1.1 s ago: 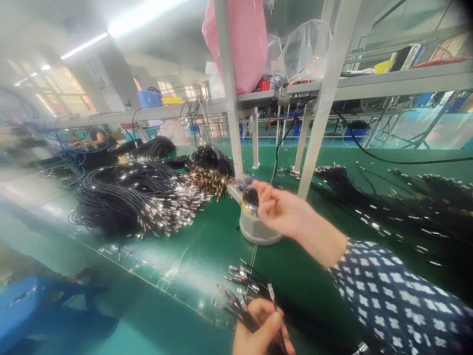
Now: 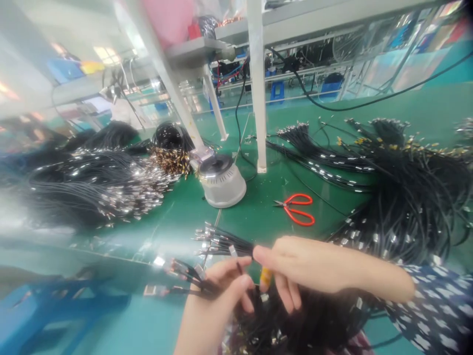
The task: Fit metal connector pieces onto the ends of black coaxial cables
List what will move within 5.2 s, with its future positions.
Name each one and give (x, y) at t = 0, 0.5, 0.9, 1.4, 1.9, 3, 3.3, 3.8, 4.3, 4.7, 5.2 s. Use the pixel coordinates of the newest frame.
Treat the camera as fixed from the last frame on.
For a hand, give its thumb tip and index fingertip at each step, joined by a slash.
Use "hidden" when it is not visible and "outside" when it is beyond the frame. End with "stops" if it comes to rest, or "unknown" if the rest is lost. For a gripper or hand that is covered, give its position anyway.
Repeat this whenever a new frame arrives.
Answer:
bunch of black cables with metal plugs: (205, 287) (205, 295) (204, 290) (204, 306) (205, 310) (202, 296) (200, 299) (203, 295) (204, 290) stops
yellow tape strip: (265, 282) (262, 287) (251, 260) (248, 275) (249, 277) (247, 277) (247, 280) (244, 275) stops
yellow tape strip: (266, 273) (273, 246) (277, 229) (269, 229) (268, 229) (264, 238) (266, 239) (270, 237) (267, 237) (263, 236) (263, 235)
left hand: (248, 275)/(250, 263) (253, 277)/(252, 286) (242, 268)/(241, 261) (252, 279)/(244, 250) (253, 284)/(247, 250) (246, 269)/(250, 263) (243, 271)/(244, 261) (250, 281)/(243, 290) (247, 279)/(240, 282) (247, 281)/(244, 287) (249, 281)/(245, 286)
right hand: (251, 252)/(282, 315) (247, 242)/(254, 263) (252, 259)/(258, 241) (249, 271)/(252, 248) (250, 271)/(253, 248) (248, 280)/(250, 255) (252, 279)/(251, 257) (253, 274)/(254, 256) (249, 276)/(251, 258) (246, 275)/(248, 255) (247, 274)/(248, 254)

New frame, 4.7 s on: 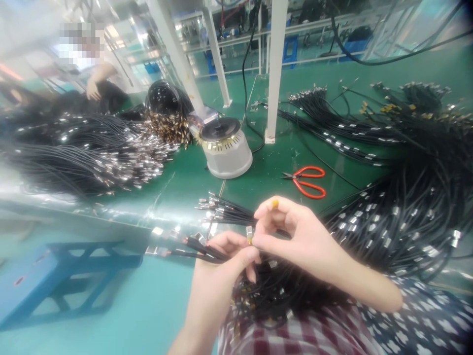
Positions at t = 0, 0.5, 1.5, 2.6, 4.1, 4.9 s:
yellow tape strip: (250, 241) (252, 240) (250, 238) (241, 230) (240, 233) hidden
yellow tape strip: (275, 203) (276, 203) (278, 198) (273, 201) (270, 205) (256, 193)
left hand: (256, 247)/(251, 252) (257, 247)/(253, 252) (253, 241)/(253, 252) (250, 236)/(243, 253) stops
right hand: (256, 241)/(258, 222) (256, 240)/(258, 221) (253, 235)/(265, 217) (250, 222)/(260, 215) (241, 227)/(264, 224) (236, 225)/(246, 209)

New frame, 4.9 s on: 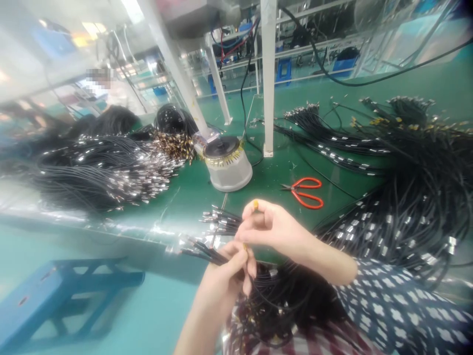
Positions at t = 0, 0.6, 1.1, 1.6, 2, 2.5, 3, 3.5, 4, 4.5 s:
bunch of black cables with metal plugs: (213, 255) (214, 254) (222, 246) (208, 261) (205, 264) (223, 268) (218, 263) (227, 270) (217, 257) (210, 261)
yellow tape strip: (256, 205) (263, 217) (285, 236) (264, 203) (257, 201) (280, 203) (277, 248) (272, 248) (267, 248) (271, 233)
left hand: (248, 244)/(252, 261) (250, 249)/(258, 262) (255, 250)/(252, 255) (244, 253)/(254, 249) (244, 249)/(253, 247) (263, 259)/(264, 257) (256, 247)/(256, 243) (272, 254)/(268, 264) (261, 247)/(253, 256) (245, 241)/(242, 246)
right hand: (238, 235)/(247, 221) (249, 240)/(259, 235) (260, 270)/(262, 273) (245, 224)/(253, 218) (231, 230)/(245, 217) (275, 252)/(275, 226) (273, 223)/(280, 283) (251, 250)/(299, 291) (263, 216)/(257, 226) (268, 236)/(278, 223)

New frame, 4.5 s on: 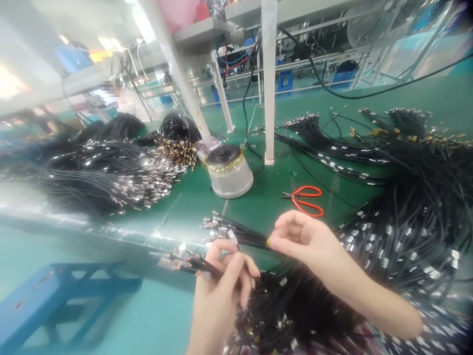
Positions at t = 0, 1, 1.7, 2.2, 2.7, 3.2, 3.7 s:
bunch of black cables with metal plugs: (208, 269) (212, 286) (209, 284) (207, 274) (202, 273) (203, 274) (206, 274)
yellow tape strip: (269, 243) (249, 253) (245, 255) (243, 253) stops
left hand: (244, 250)/(240, 255) (251, 264)/(246, 244) (247, 259)/(242, 248) (251, 259)/(242, 260) (245, 256)/(242, 267) (245, 258)/(245, 269) (247, 258)/(246, 263)
right hand: (266, 245)/(277, 232) (250, 252)/(268, 244) (245, 255)/(264, 246) (245, 253)/(263, 244) (253, 243)/(261, 238) (243, 244)/(262, 238) (239, 246)/(261, 241)

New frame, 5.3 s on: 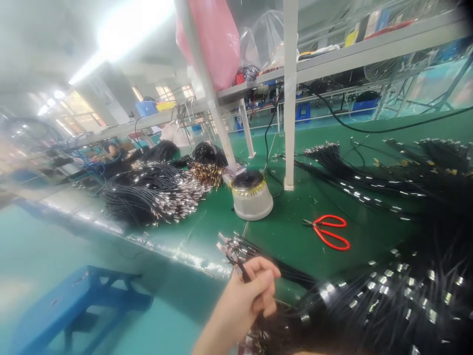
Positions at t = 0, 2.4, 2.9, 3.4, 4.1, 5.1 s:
bunch of black cables with metal plugs: (242, 271) hidden hidden (236, 277) (239, 294) (238, 298)
yellow tape strip: hidden (263, 180) (264, 181) (266, 203) (272, 273) (268, 275)
right hand: (264, 310)/(254, 301) (261, 173)/(263, 173) (263, 173)/(264, 172) (267, 205)/(267, 205) (274, 273)/(279, 283) (268, 266)/(274, 277)

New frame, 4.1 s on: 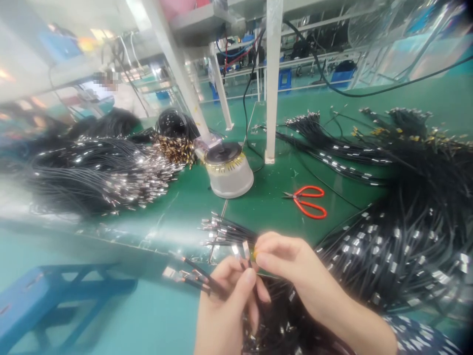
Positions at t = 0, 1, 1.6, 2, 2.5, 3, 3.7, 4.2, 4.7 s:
bunch of black cables with metal plugs: (214, 287) (214, 291) (214, 284) (209, 280) (208, 281) (211, 277) (218, 281) (217, 271) (218, 275)
yellow tape strip: (253, 256) (249, 260) (248, 257) (241, 252) (242, 254) (245, 262) (250, 276) (250, 269) (263, 266)
yellow tape strip: hidden hidden hidden (255, 237) (249, 238) (243, 239) (229, 257) (225, 236) (253, 228)
left hand: (256, 266)/(254, 277) (257, 269)/(256, 269) (255, 264)/(250, 266) (249, 258)/(243, 268) (245, 261)/(244, 269) (257, 267)/(250, 264) (254, 277)/(257, 296) (252, 265)/(253, 286) (269, 274)/(261, 288)
right hand: (255, 259)/(261, 268) (247, 252)/(255, 261) (250, 252)/(259, 263) (260, 237)/(247, 237) (245, 249)/(257, 264) (243, 254)/(252, 263) (253, 292)/(251, 270) (251, 272)/(249, 272) (274, 267)/(259, 251)

